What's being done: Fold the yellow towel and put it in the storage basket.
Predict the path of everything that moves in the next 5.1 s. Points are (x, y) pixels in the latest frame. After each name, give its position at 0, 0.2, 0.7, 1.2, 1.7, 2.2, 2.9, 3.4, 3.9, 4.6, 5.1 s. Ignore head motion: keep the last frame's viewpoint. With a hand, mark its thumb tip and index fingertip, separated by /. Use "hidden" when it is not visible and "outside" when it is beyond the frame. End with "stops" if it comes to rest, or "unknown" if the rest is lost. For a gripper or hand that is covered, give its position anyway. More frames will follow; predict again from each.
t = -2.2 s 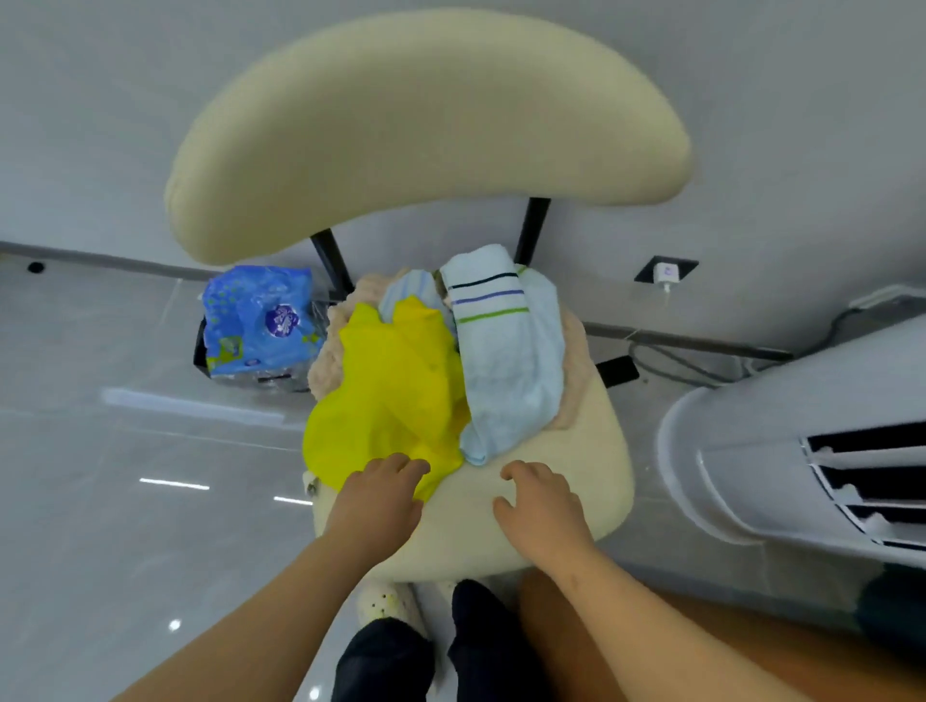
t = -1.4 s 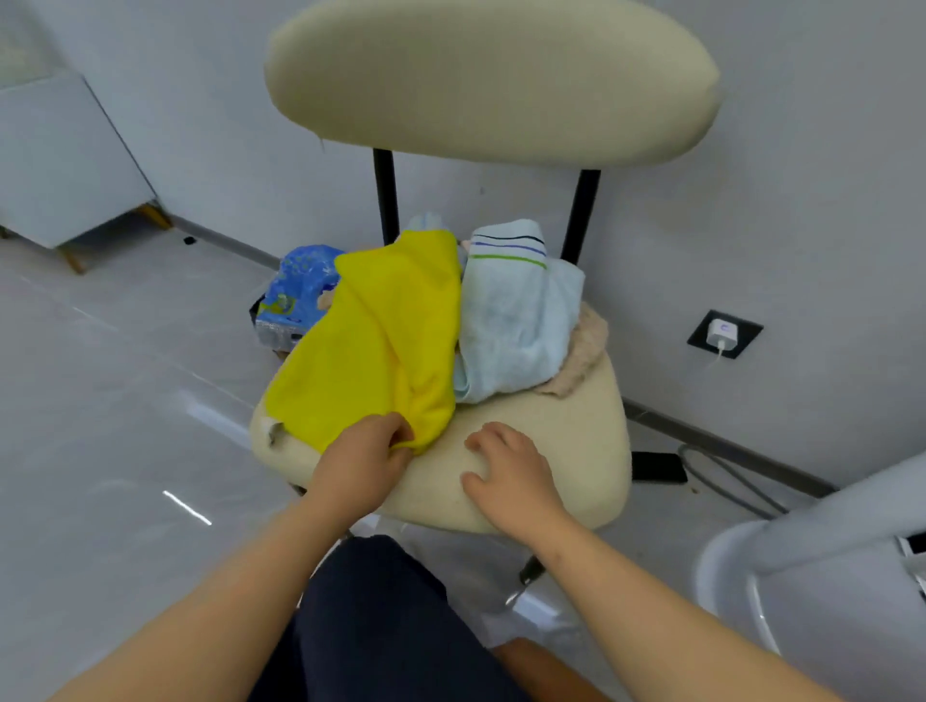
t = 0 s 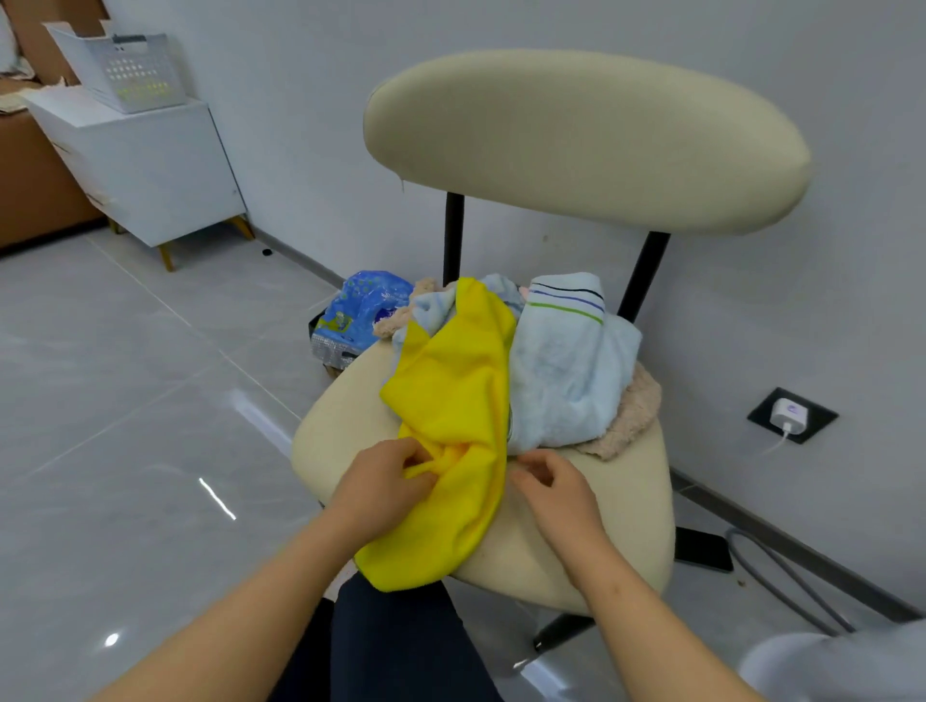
yellow towel: (449, 427) (436, 452) (436, 521) (435, 527) (439, 558) (449, 502) (490, 404) (500, 404) (495, 391) (502, 399) (509, 418)
left hand: (432, 463)/(430, 469) (385, 430)/(385, 441) (392, 434)/(380, 397) (387, 427)/(404, 426) (427, 483)/(422, 488) (414, 373)/(402, 396) (401, 248)/(406, 259) (450, 280)/(439, 253) (466, 477)/(455, 469) (438, 490)/(451, 472) (434, 503)/(455, 475)
right hand: (509, 460)/(512, 453) (480, 422)/(505, 377) (461, 465)/(466, 465) (462, 465)/(453, 417) (465, 484)/(468, 474) (534, 415)/(539, 417) (677, 370)/(695, 367) (624, 339)/(654, 320) (584, 460)/(594, 461) (608, 445)/(603, 440) (631, 494)/(624, 479)

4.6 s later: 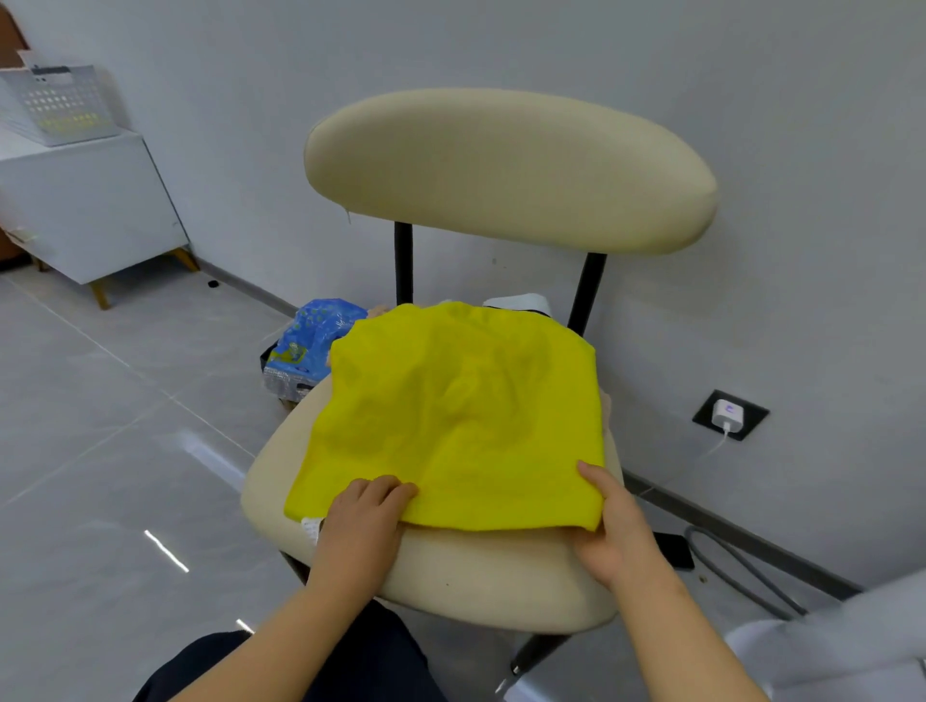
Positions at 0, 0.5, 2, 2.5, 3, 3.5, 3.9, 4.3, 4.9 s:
yellow towel: (460, 423) (468, 444) (498, 436) (473, 456) (462, 469) (447, 584) (478, 591) (470, 539) (466, 522)
left hand: (400, 521)/(413, 501) (395, 536)/(416, 504) (381, 394)/(377, 356) (289, 477)/(272, 448) (243, 494)/(252, 482) (136, 581)/(154, 544) (218, 520)/(236, 492) (289, 445)/(294, 430) (316, 443)/(316, 434)
right hand: (563, 460)/(558, 456) (588, 507)/(580, 492) (606, 459)/(598, 459) (648, 526)/(663, 512) (700, 556)/(709, 560) (753, 632)/(783, 669) (724, 591)/(735, 609) (660, 496)/(663, 506) (622, 494)/(622, 485)

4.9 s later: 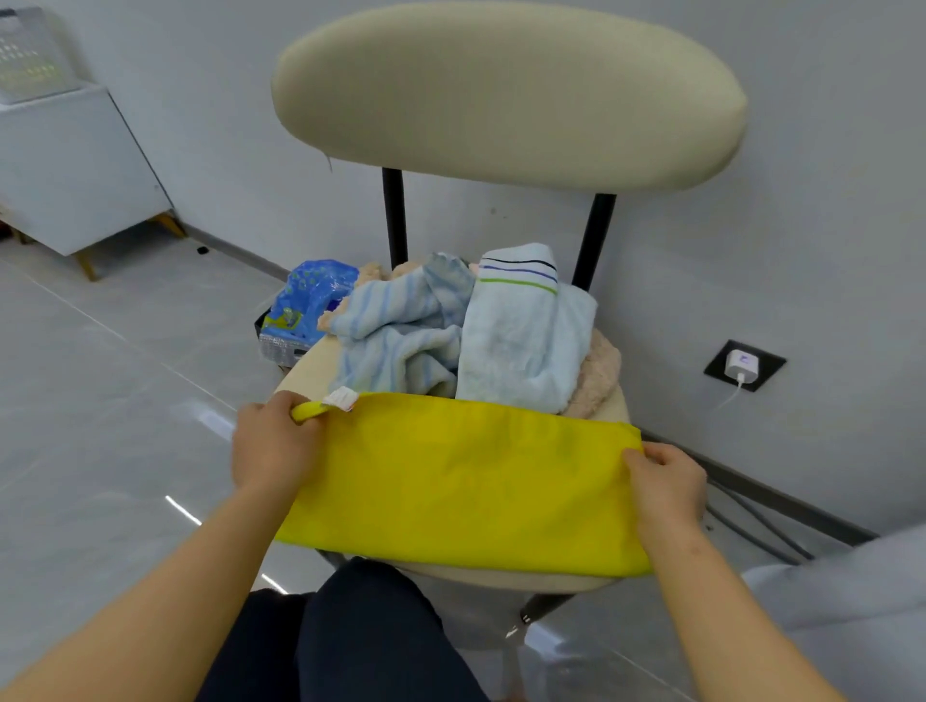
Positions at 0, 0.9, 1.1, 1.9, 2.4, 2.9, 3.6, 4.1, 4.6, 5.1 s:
left hand: (310, 410)/(309, 400) (284, 495)/(275, 506) (270, 503)/(272, 515) (305, 463)/(287, 476) (302, 395)/(304, 406) (286, 399)/(292, 408) (310, 401)/(309, 407) (313, 400)/(308, 417) (306, 428)/(295, 428) (326, 422)/(305, 402)
right hand: (633, 450)/(633, 442) (647, 512)/(645, 516) (664, 518)/(656, 521) (629, 484)/(636, 479) (603, 443)/(621, 432) (619, 419)/(616, 440) (637, 407)/(628, 427) (626, 420)/(633, 421) (625, 449)/(630, 464) (642, 457)/(645, 471)

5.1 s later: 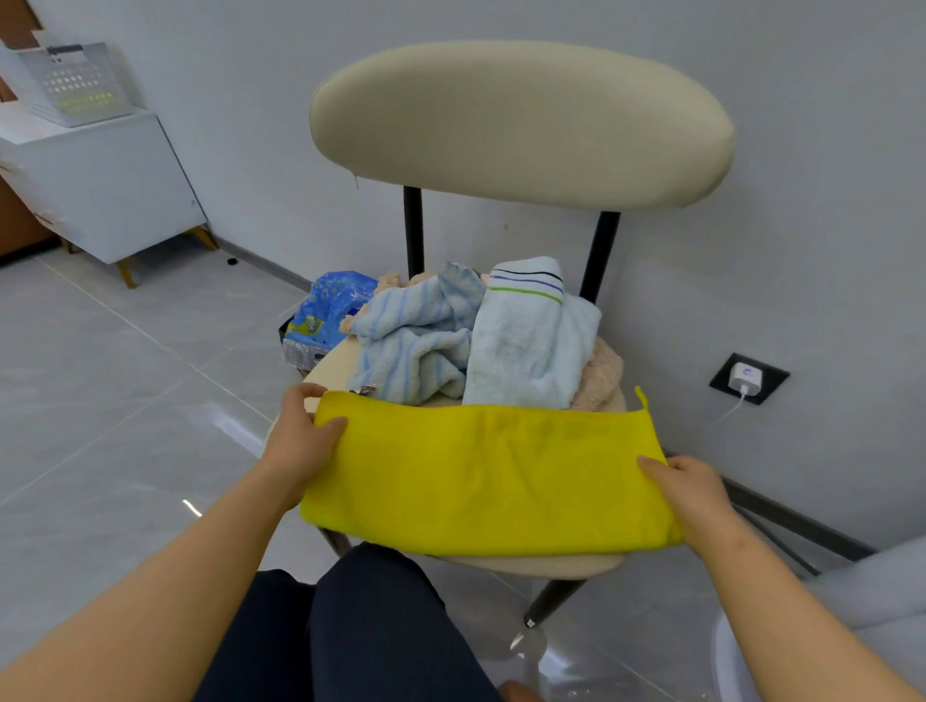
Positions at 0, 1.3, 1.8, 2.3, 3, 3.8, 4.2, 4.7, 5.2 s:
yellow towel: (489, 479) (442, 479) (417, 479) (423, 482) (496, 469) (496, 471) (500, 470) (493, 464) (440, 470)
left hand: (345, 413)/(327, 394) (358, 397)/(408, 440) (353, 448)/(348, 428) (359, 444)/(347, 442) (424, 430)/(415, 444) (424, 432)/(424, 407) (491, 472)/(476, 411) (463, 477)/(473, 430) (419, 427)/(420, 425)
right hand: (639, 456)/(642, 470) (462, 413)/(450, 425) (488, 450)/(509, 439) (479, 458)/(489, 463) (556, 450)/(566, 456) (559, 453)/(566, 467) (567, 447)/(570, 458) (532, 428)/(542, 408) (438, 457)/(444, 433)

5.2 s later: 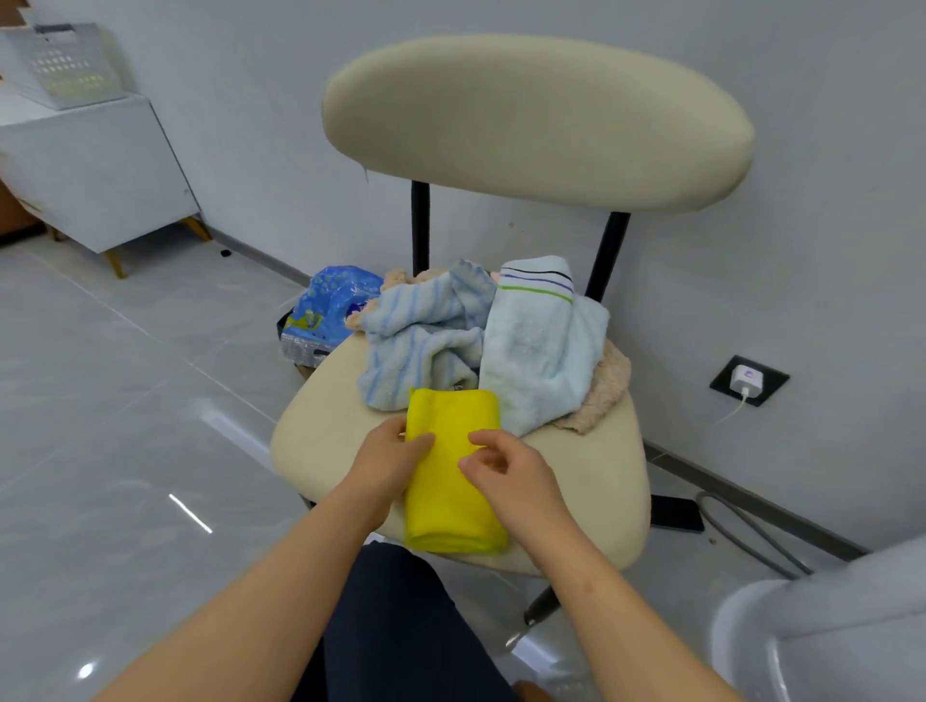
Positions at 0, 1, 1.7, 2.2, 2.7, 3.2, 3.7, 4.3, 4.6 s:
yellow towel: (454, 470) (463, 474) (464, 480) (471, 503) (481, 518) (465, 493) (466, 467) (454, 461) (401, 434)
left hand: (433, 427)/(432, 425) (459, 468)/(445, 414) (454, 468)/(441, 425) (466, 439)/(445, 458) (449, 449)/(471, 467) (433, 439)/(443, 436) (420, 452)/(426, 435) (411, 465)/(400, 441) (342, 401)/(351, 402)
right hand: (454, 457)/(459, 433) (485, 465)/(481, 417) (477, 477)/(505, 428) (490, 465)/(480, 451) (497, 465)/(467, 452) (513, 452)/(483, 468) (505, 482)/(496, 464) (503, 453)/(503, 436) (450, 417)/(451, 403)

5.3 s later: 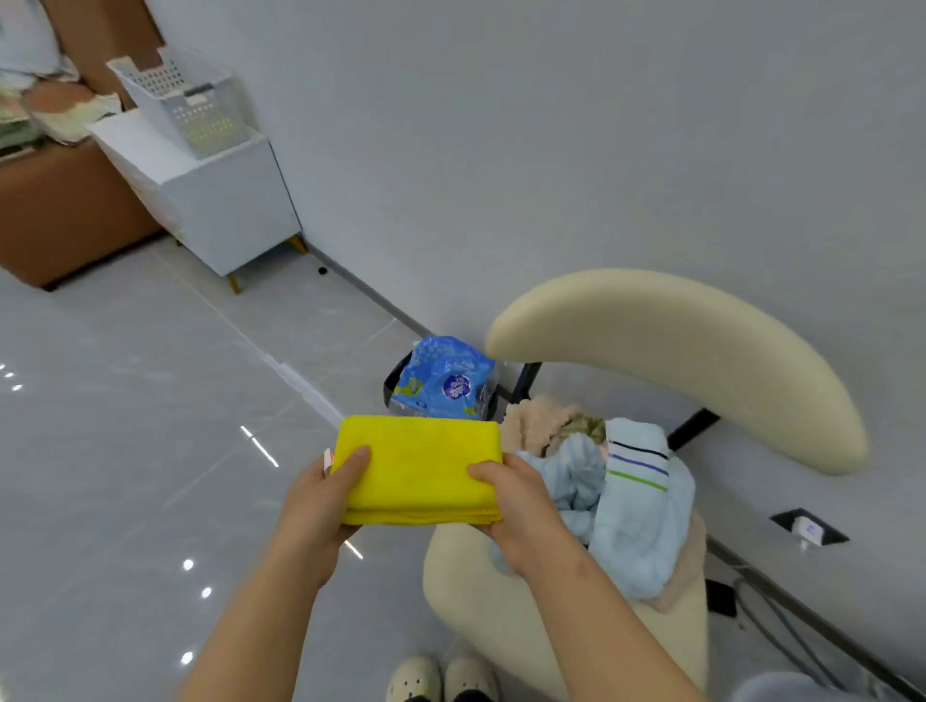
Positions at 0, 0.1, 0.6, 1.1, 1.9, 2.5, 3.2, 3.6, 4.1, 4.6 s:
yellow towel: (420, 469) (388, 443) (177, 293) (141, 168) (110, 41) (177, 76) (197, 118) (195, 117) (181, 92) (136, 40)
left hand: (367, 448)/(360, 440) (334, 423)/(328, 415) (129, 285)/(136, 290) (99, 154)/(104, 171) (92, 51)/(91, 51) (156, 80)/(158, 82) (175, 125)/(183, 133) (186, 132)/(203, 137) (180, 96)/(184, 101) (164, 34)/(175, 39)
right hand: (467, 469)/(468, 455) (438, 437)/(439, 424) (228, 298)/(227, 287) (178, 169)/(185, 169) (143, 52)/(142, 44) (205, 75)/(209, 83) (225, 107)/(231, 119) (214, 107)/(216, 115) (200, 87)/(208, 96) (173, 32)/(194, 38)

